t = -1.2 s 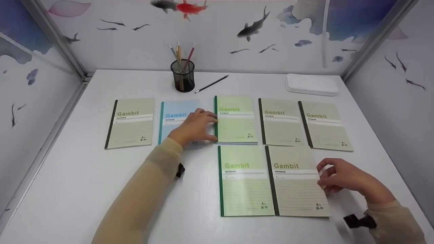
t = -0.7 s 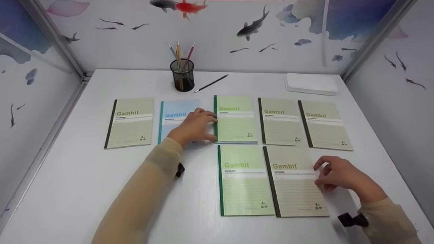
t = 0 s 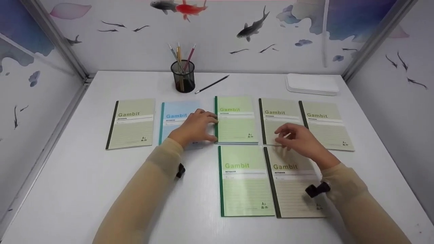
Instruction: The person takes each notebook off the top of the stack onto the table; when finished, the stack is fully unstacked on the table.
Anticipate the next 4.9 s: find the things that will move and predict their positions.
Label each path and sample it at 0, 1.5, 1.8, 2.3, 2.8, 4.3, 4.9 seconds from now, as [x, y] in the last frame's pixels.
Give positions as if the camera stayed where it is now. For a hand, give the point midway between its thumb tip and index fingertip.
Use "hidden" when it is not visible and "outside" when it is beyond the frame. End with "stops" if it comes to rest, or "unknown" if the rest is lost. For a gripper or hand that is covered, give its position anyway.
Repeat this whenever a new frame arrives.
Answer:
light green Gambit notebook: [236, 119] [236, 119] [236, 119] [235, 118] [237, 116] [207, 140] [188, 173]
left hand: [222, 131] [223, 125] [225, 123] [221, 117] [221, 115] [189, 137] [171, 168]
right hand: [277, 138] [254, 120] stops

